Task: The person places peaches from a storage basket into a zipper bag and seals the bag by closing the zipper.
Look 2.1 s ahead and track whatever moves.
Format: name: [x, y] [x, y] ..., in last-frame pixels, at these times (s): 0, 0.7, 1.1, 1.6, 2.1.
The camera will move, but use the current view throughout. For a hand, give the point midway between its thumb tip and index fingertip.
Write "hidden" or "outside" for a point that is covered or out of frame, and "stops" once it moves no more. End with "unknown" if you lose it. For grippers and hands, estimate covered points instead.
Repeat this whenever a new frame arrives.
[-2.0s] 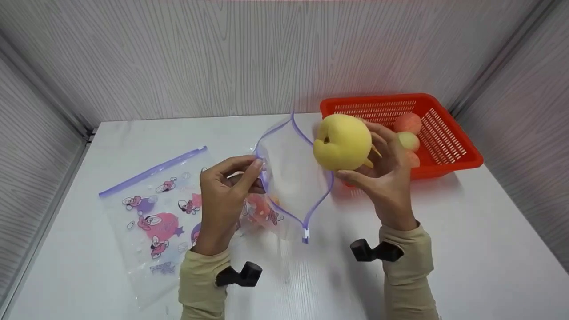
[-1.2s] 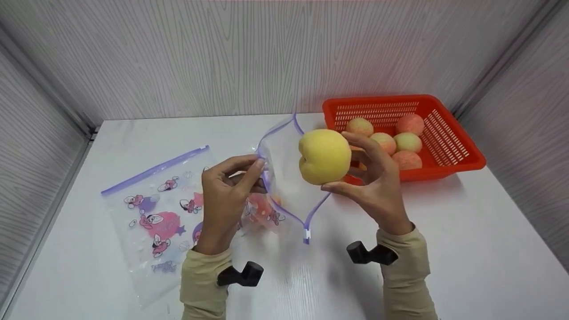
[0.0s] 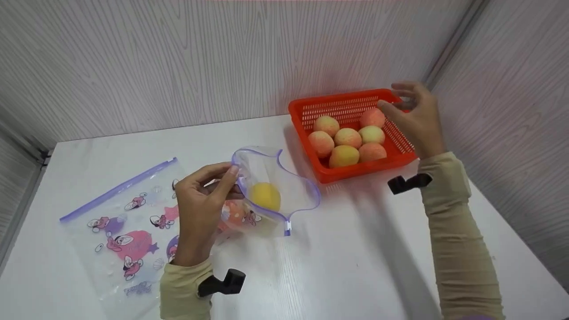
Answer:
pale green and pink speckled peach: [373, 153] [368, 151] [369, 150] [379, 119] [355, 122]

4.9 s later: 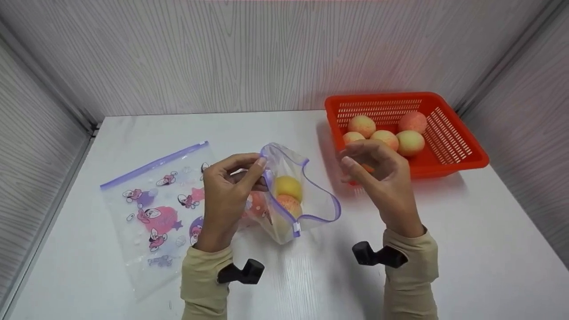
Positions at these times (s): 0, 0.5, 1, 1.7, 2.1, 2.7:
clear zipper bag with purple seal and cartoon print: [286, 196] [287, 196] [280, 185] [283, 184] [286, 178] [291, 177]
yellow peach: [288, 188] [288, 188] [279, 178] [290, 180] stops
pale green and pink speckled peach: [286, 212] [287, 212] [280, 200] [288, 205] [287, 205] [286, 212]
left hand: [261, 157] [262, 157] [243, 149] [242, 154] [256, 165] [254, 158]
right hand: [340, 154] [327, 205] [321, 166] [326, 154] [327, 153] [360, 140]

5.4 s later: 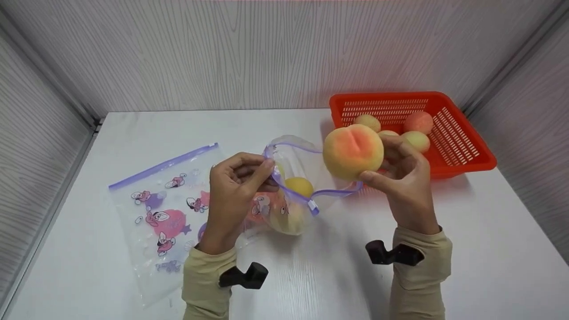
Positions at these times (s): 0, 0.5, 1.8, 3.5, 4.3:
yellow peach with red blush: [353, 152] [327, 164] [314, 170] [302, 178] [301, 178]
cream and pink peach: hidden [359, 142] [359, 142] hidden [364, 155]
right hand: [362, 151] [336, 160] [322, 165] unknown

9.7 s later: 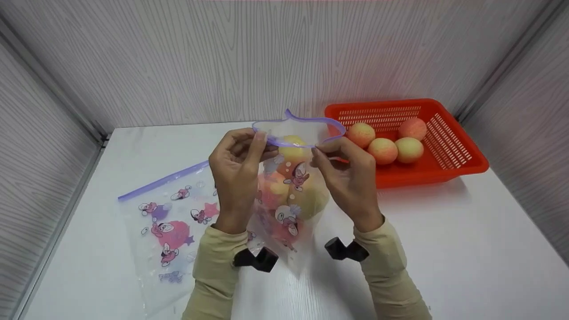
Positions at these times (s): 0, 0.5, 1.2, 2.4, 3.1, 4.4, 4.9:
clear zipper bag with purple seal and cartoon print: [292, 187] [283, 184] [285, 188] [288, 193] [281, 193] [282, 194] [305, 197]
pale green and pink speckled peach: [308, 197] [307, 192] [313, 193] [318, 184] [309, 184] [313, 184] [319, 181]
yellow peach with red blush: [292, 148] [267, 160] [262, 172] [262, 196] [254, 198] [258, 199] hidden
cream and pink peach: [283, 180] [270, 204] [276, 208] [295, 214] [287, 215] [294, 216] [299, 219]
left hand: [260, 131] [240, 152] [220, 142] [218, 156] [207, 157] [207, 157] [311, 149]
right hand: [310, 151] [302, 143] [315, 146] [360, 143] [353, 143] [355, 150] [355, 149]

